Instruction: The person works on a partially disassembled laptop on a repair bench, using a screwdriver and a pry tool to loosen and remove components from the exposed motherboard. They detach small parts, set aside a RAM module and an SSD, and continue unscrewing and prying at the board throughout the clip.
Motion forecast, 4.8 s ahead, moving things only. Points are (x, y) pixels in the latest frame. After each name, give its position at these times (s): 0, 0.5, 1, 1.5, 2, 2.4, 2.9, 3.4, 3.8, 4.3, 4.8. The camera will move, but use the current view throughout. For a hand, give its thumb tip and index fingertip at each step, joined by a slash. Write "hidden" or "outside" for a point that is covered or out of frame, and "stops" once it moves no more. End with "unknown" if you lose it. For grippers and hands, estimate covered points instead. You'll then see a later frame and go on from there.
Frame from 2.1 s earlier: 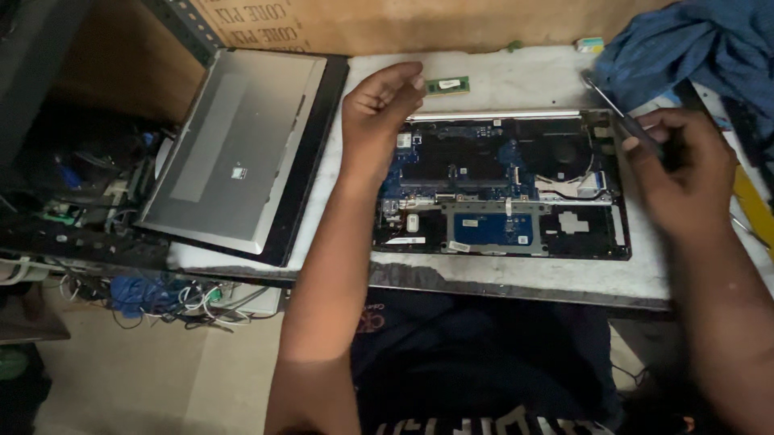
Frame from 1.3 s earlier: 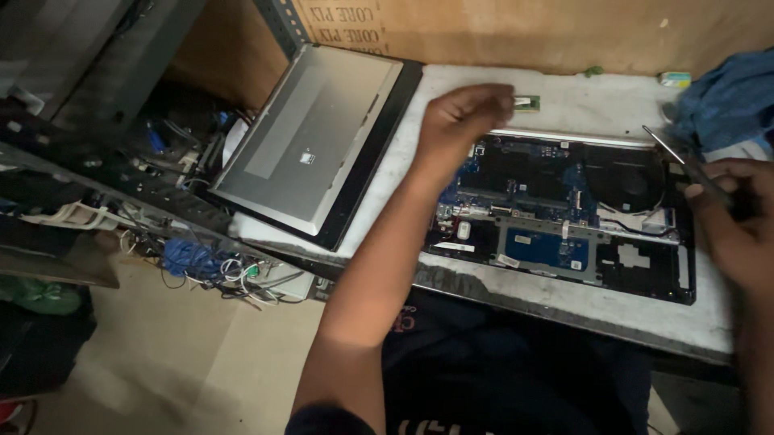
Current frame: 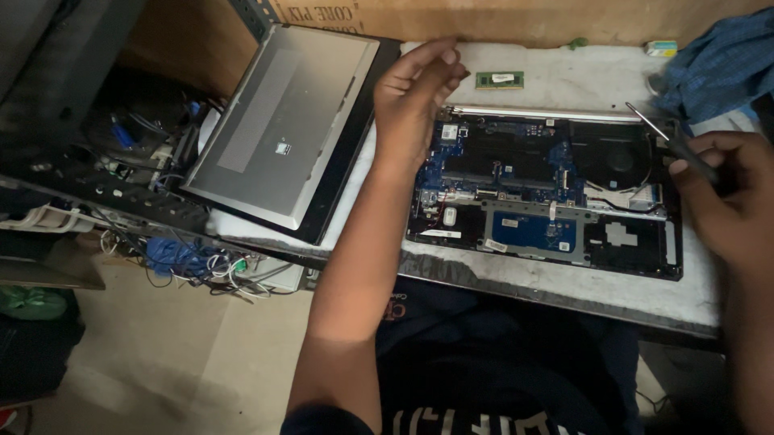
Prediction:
dark-handled precision screwdriver: (678, 149) (673, 155) (668, 148) (695, 146) (692, 148) (734, 129) (733, 130) (716, 140) (705, 141) stops
left hand: (445, 60)/(450, 40) (445, 63)/(445, 35) (473, 76)/(479, 65) (458, 64)/(462, 52) (435, 70)/(440, 55) (415, 59)/(416, 46) (419, 68)/(424, 55) (448, 129)/(468, 121) (446, 128)/(462, 121) (444, 119)/(457, 108) (429, 89)/(440, 77)
right hand: (676, 162)/(699, 153) (670, 174)/(698, 152) (687, 162)/(680, 159) (685, 162)/(716, 157) (704, 161)/(709, 148) (733, 151)/(746, 148) (743, 148)/(736, 154) (728, 156)/(722, 153) (718, 158)/(713, 156) (714, 162)/(712, 151) (714, 164)/(711, 156)

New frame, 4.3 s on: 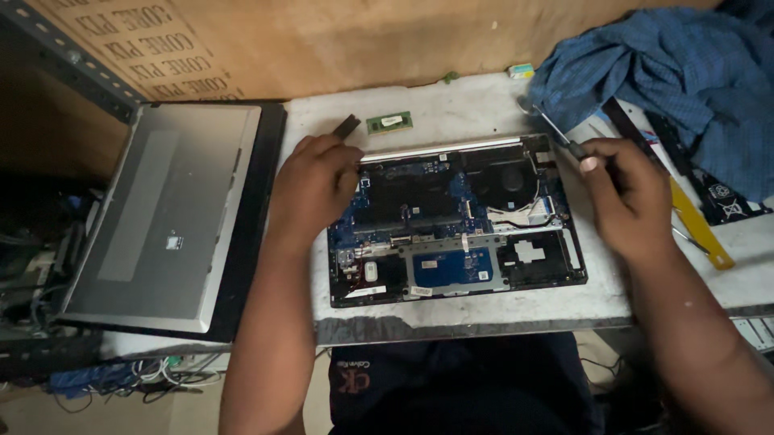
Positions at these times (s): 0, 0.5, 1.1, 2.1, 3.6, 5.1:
dark-handled precision screwdriver: (577, 150) (577, 148) (579, 146) (578, 149) (583, 142) (607, 131)
left hand: (348, 169)/(358, 156) (325, 145)/(333, 132) (352, 178)/(369, 167) (251, 113)/(249, 101) (316, 132)/(311, 121) (334, 140)/(330, 132)
right hand: (588, 162)/(585, 152) (589, 163)/(585, 156) (592, 159)/(591, 157) (586, 159)/(584, 155) (595, 155)/(592, 149) (610, 147)/(620, 144)

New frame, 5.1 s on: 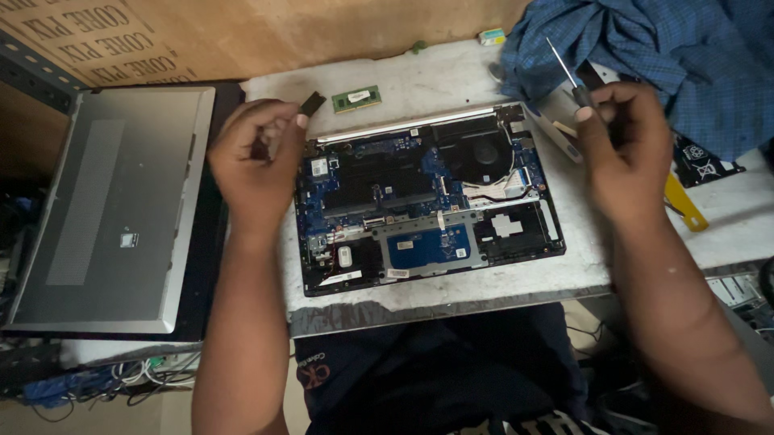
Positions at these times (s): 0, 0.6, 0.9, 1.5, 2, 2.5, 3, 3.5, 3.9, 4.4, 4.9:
dark-handled precision screwdriver: (582, 95) (552, 121) (501, 191) (486, 194) (486, 193) (484, 189) (485, 189) (491, 189) (510, 168) (485, 153) (488, 136)
left hand: (299, 120)/(293, 111) (377, 165)/(380, 148) (406, 185)/(409, 169) (410, 196)/(414, 185) (413, 197)/(415, 184) (413, 192)/(417, 180) (415, 191)/(417, 179) (424, 194)/(428, 182) (425, 193)/(429, 184) (434, 212)/(449, 186) (436, 196)/(449, 184)
right hand: (585, 112)/(595, 109) (566, 133)/(565, 125) (502, 200)/(511, 183) (493, 208)/(499, 192) (492, 206)/(501, 193) (493, 203)/(497, 183) (493, 203)/(497, 187) (503, 207)/(509, 179) (533, 174)/(535, 158) (491, 161)/(520, 105) (487, 142)/(528, 69)

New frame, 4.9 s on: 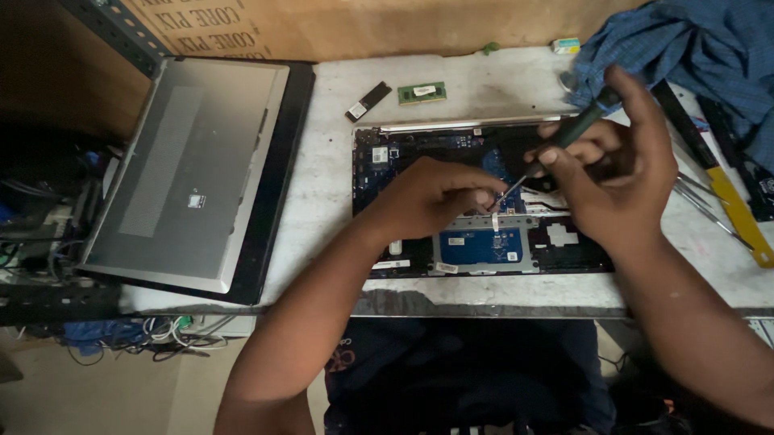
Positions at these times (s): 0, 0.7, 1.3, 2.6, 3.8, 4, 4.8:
dark-handled precision screwdriver: (554, 144) (553, 147) (659, 123) (671, 126) stops
left hand: (488, 199)/(502, 188) (485, 213)/(505, 178) (434, 155)/(436, 143) (382, 117)/(382, 103) (384, 119)/(385, 103) (380, 117)/(382, 100) (388, 120)/(386, 103)
right hand: (551, 150)/(609, 80) (559, 137)/(608, 82) (678, 102)/(720, 45) (671, 92)/(692, 67) (653, 99)/(683, 65) (653, 102)/(685, 67) (652, 106)/(689, 73)

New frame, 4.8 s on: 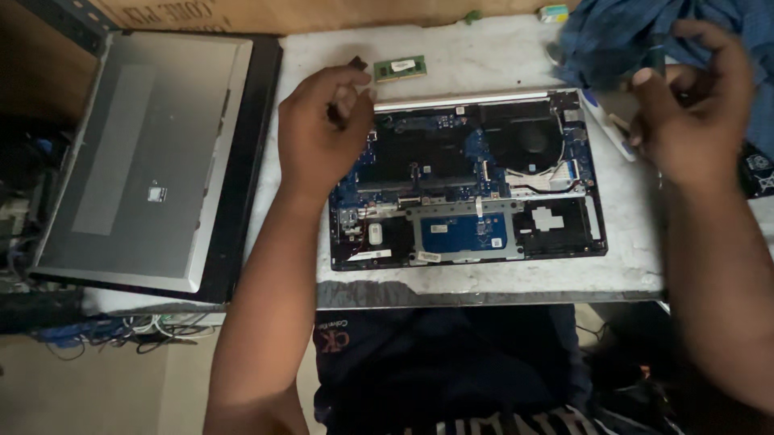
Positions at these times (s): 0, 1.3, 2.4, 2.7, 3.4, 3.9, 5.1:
dark-handled precision screwdriver: (657, 97) (607, 110) (600, 113) (602, 111) (607, 110) (604, 109) (600, 114)
left hand: (365, 98)/(362, 80) (438, 145)/(457, 133) (339, 65)/(347, 50) (309, 64)/(314, 43) (307, 46)/(299, 25) (309, 39)/(301, 17) (323, 40)/(297, 15)
right hand: (641, 79)/(680, 42) (582, 110)/(595, 87) (579, 116)/(589, 87) (583, 115)/(593, 93) (581, 109)/(590, 89) (578, 107)/(586, 82) (579, 115)/(580, 92)

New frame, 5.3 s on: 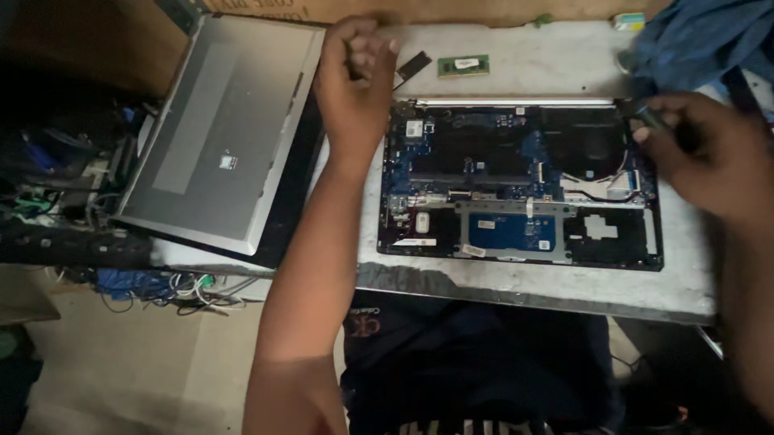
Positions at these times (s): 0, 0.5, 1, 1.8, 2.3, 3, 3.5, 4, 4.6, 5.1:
dark-handled precision screwdriver: (664, 130) (658, 136) (656, 139) (662, 138) (670, 135) (729, 110) hidden hidden hidden hidden
left hand: (393, 40)/(374, 16) (388, 48)/(370, 29) (392, 52)/(376, 31) (402, 60)/(380, 31) (423, 76)/(420, 65) (413, 71)/(413, 72) (407, 59)/(407, 57) (405, 58)/(405, 54) (410, 62)/(409, 57) (417, 58)/(415, 59)
right hand: (643, 137)/(648, 113) (638, 144)/(647, 116) (634, 144)/(643, 118) (640, 141)/(650, 112) (644, 138)/(656, 112) (705, 122)/(727, 117) (469, 281)/(462, 250) (451, 275)/(436, 247) (434, 277)/(427, 252) (437, 296)/(430, 269)

